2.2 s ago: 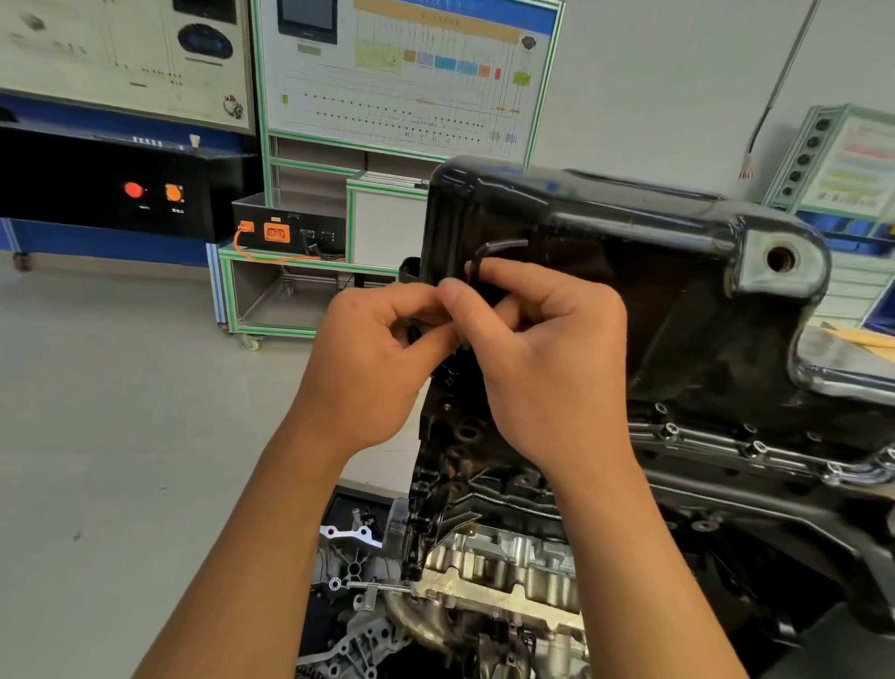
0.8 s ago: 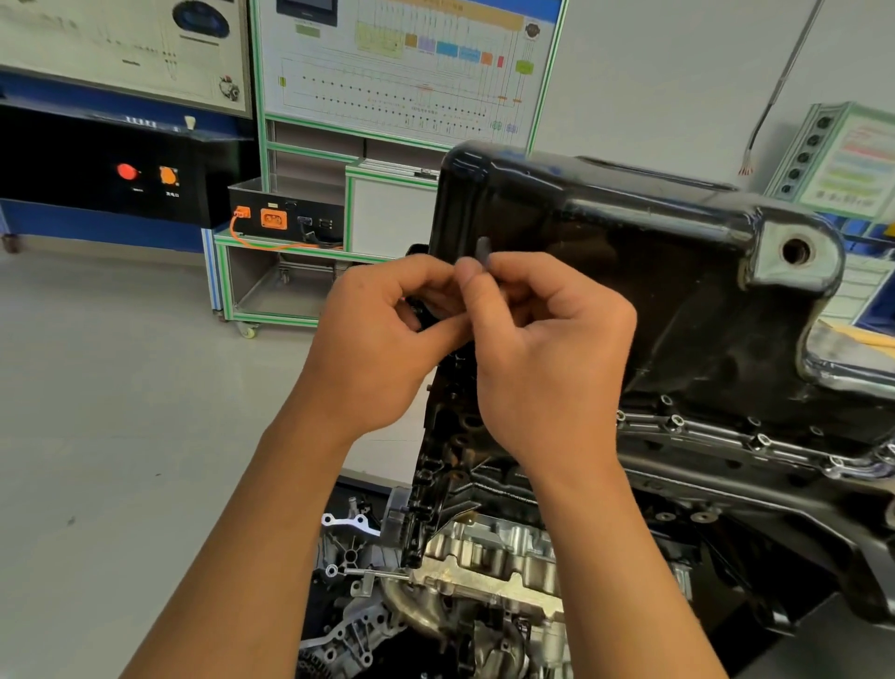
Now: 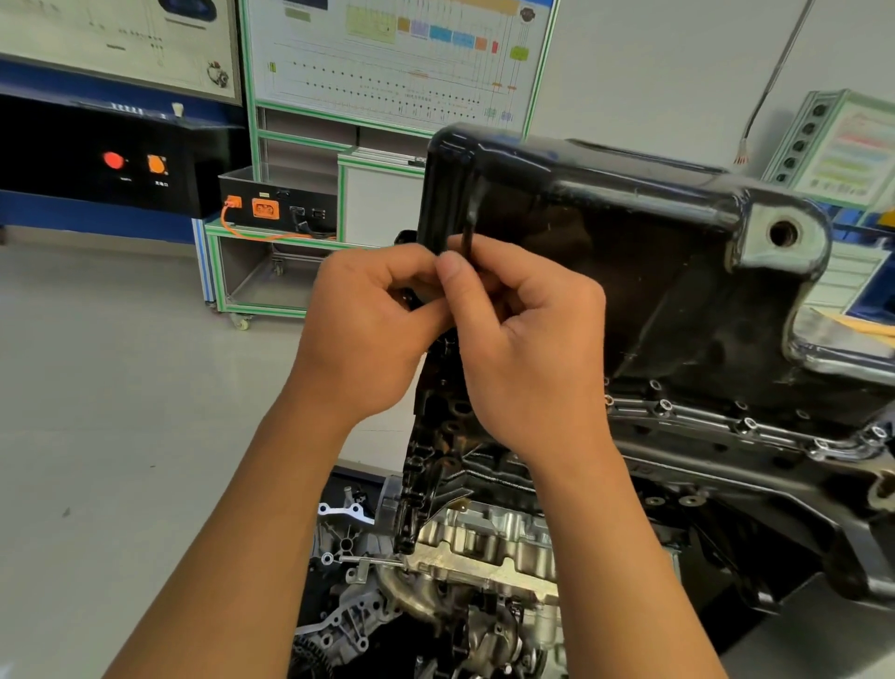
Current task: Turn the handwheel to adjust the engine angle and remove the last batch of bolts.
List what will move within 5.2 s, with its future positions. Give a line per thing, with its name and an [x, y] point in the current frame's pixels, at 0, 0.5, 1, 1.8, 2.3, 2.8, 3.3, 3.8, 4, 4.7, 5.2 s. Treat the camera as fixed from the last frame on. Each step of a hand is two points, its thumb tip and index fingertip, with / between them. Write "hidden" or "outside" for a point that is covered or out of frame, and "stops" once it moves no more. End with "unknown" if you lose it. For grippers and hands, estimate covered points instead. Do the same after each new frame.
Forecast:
black L-shaped hex key: [467, 244] [464, 246] [467, 249] [477, 251] [472, 247] [481, 240] [481, 245] [477, 230] [493, 246] [495, 242] [502, 237]
left hand: [467, 285]/[479, 274] [459, 289]/[469, 284] [461, 287]/[470, 288] [469, 293]/[486, 273] [470, 289]/[479, 275] [451, 345]/[461, 314] [469, 286]/[468, 278] [467, 285]/[480, 257] [482, 285]/[467, 280] [477, 298]/[482, 278] [456, 338]/[456, 317]
right hand: [455, 258]/[442, 278] [453, 258]/[438, 275] [452, 265]/[442, 269] [456, 263]/[448, 271] [456, 262]/[450, 261] [478, 259]/[453, 282] [461, 258]/[449, 268] [476, 250]/[452, 254] [461, 250]/[459, 265] [471, 253]/[481, 260] [499, 248]/[473, 254]

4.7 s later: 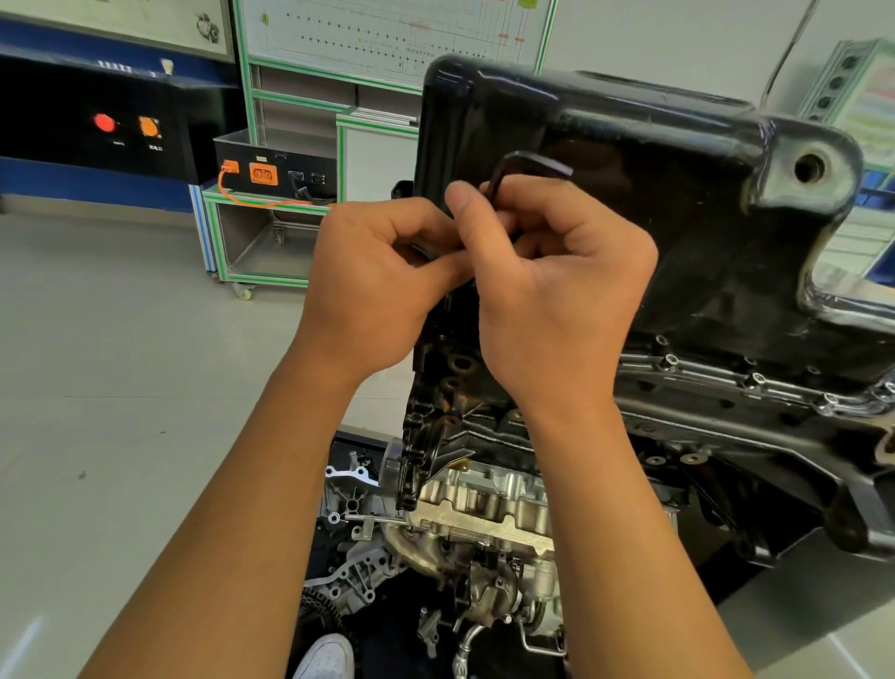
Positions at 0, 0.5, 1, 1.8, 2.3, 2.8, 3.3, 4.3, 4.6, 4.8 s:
black L-shaped hex key: [495, 182] [503, 176] [502, 185] [480, 161] [504, 164] [589, 243] [605, 252] [623, 253] [789, 379] outside
small silver bolt: hidden [451, 290] [451, 287] [464, 292] [473, 296] [409, 258] [401, 327] [550, 340] [609, 345] [850, 466]
left hand: [476, 247]/[481, 225] [455, 292]/[455, 271] [460, 286]/[458, 274] [486, 247]/[469, 237] [473, 304]/[476, 291] [395, 266]/[414, 260] [404, 303]/[403, 332] [482, 225]/[521, 254] [574, 186]/[725, 263] outside
right hand: [469, 194]/[480, 204] [499, 189]/[472, 197] [486, 198]/[467, 217] [472, 190]/[465, 191] [503, 179]/[494, 187] [597, 229]/[585, 245] [596, 253]/[588, 266] [611, 259]/[593, 289] [790, 323]/[741, 384] outside

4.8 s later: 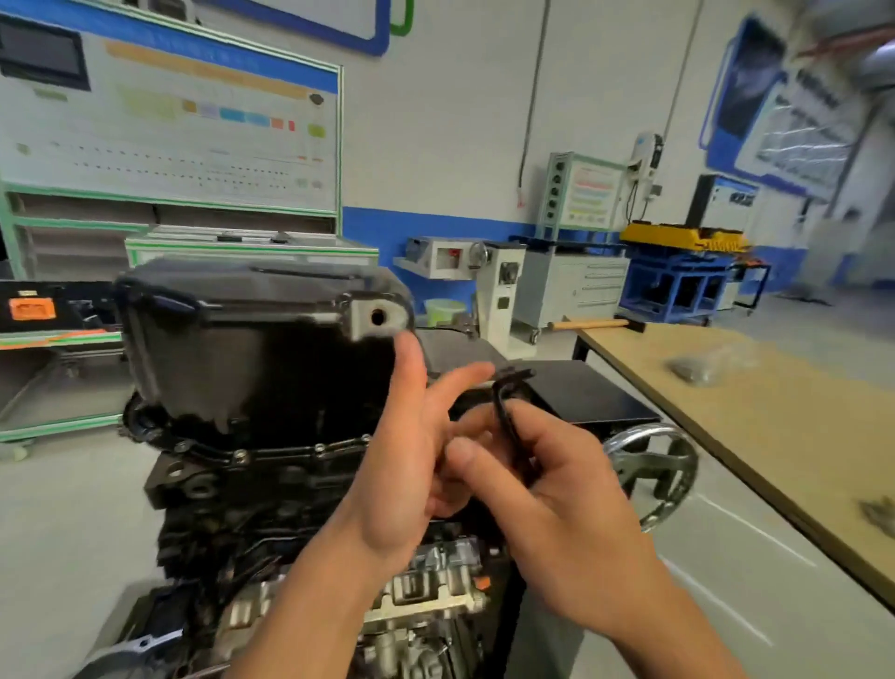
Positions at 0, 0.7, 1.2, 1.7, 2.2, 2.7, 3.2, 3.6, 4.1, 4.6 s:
black L-shaped hex key: [509, 423] outside outside outside [695, 454] [301, 408] [264, 387] [269, 377] [238, 383] [239, 380]
small silver bolt: [413, 490] [842, 580] outside outside outside hidden hidden hidden hidden hidden
left hand: [405, 345]/[519, 368] outside outside outside [694, 451]/[711, 441] [251, 399]/[257, 396] [231, 405]/[247, 380] [242, 418]/[258, 383] [250, 421]/[256, 396] [246, 415]/[258, 398]
right hand: [452, 441]/[445, 457] outside outside outside [700, 422]/[681, 435] [290, 391]/[294, 404] [258, 388]/[255, 413] [263, 379]/[261, 407] [232, 388]/[238, 417] [235, 390]/[230, 405]

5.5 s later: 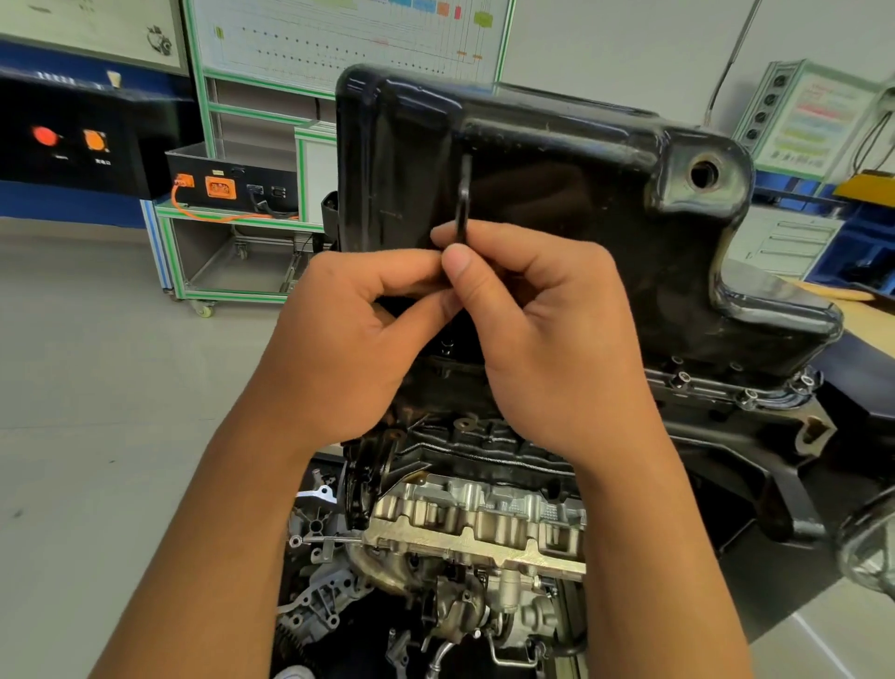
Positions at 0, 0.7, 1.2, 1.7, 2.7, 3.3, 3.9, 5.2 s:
black L-shaped hex key: [461, 231] [469, 246] [481, 229] [479, 232] [493, 218] [481, 214] [466, 214] [499, 203]
left hand: [463, 282]/[491, 257] [470, 291]/[492, 280] [454, 280]/[487, 258] [471, 286]/[493, 284] [471, 278]/[486, 251] [474, 273]/[500, 269] [465, 270]/[484, 251] [481, 264]/[497, 233]
right hand: [457, 255]/[430, 257] [452, 260]/[440, 269] [477, 248]/[451, 270] [465, 244]/[443, 260] [486, 234]/[466, 255] [478, 237]/[454, 259] [462, 237]/[444, 251] [492, 216]/[477, 267]

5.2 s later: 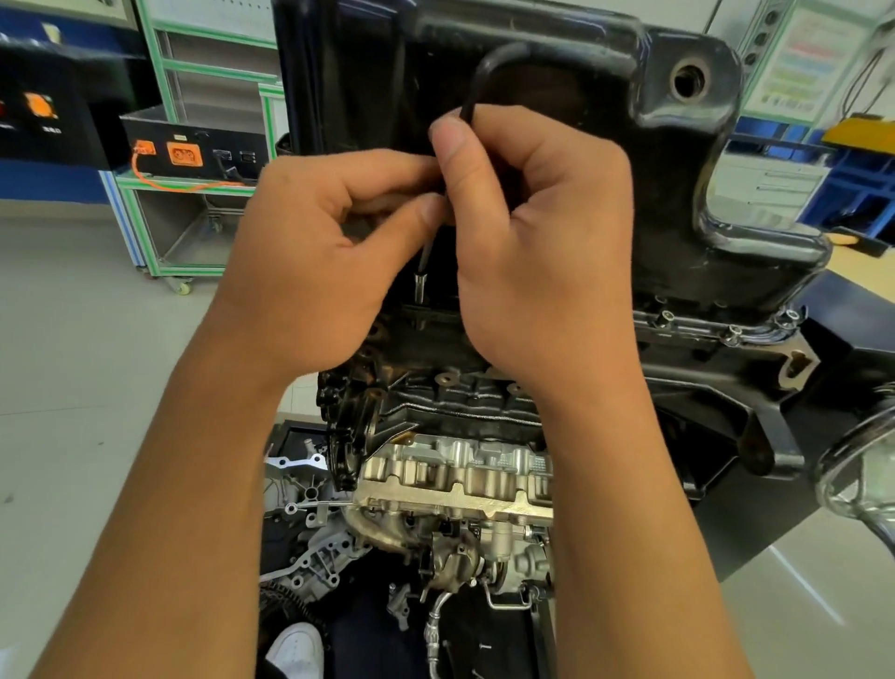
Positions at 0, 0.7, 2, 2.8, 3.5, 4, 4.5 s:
black L-shaped hex key: [463, 123] [458, 123] [463, 221] [637, 332] outside outside outside
small silver bolt: [420, 287] [419, 286] [384, 286] [507, 260] outside outside hidden
left hand: [448, 197]/[464, 162] [449, 189]/[453, 154] [420, 274]/[389, 242] [503, 242]/[477, 223] outside outside outside
right hand: [455, 139]/[443, 201] [444, 134]/[428, 170] [469, 175]/[462, 222] [728, 122]/[639, 234] outside outside outside

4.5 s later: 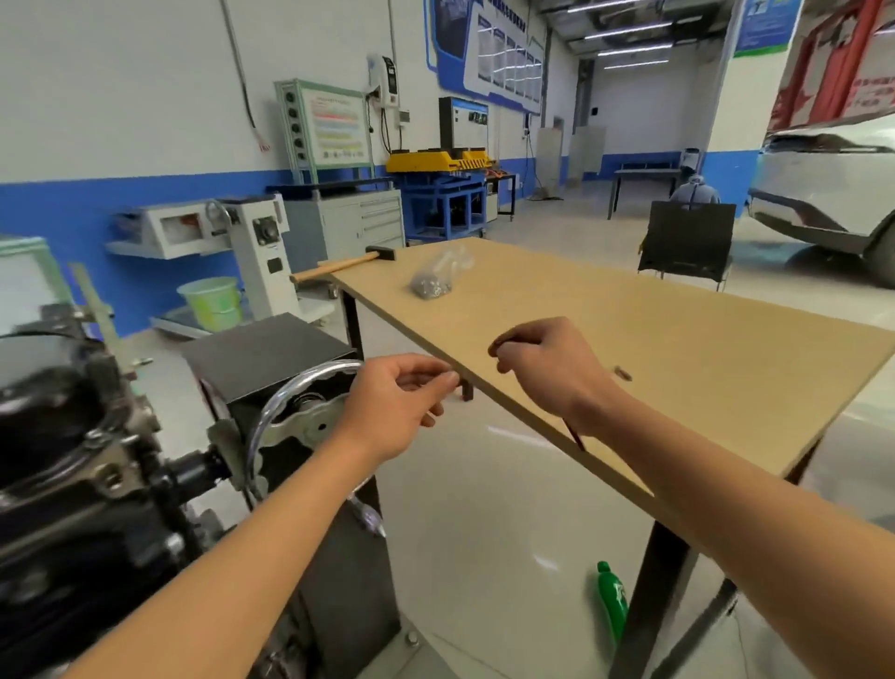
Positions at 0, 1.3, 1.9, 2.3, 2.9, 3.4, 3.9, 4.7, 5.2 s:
black L-shaped hex key: [548, 396] hidden outside outside outside outside outside outside outside
left hand: [451, 377]/[453, 373] outside outside outside outside outside outside outside outside

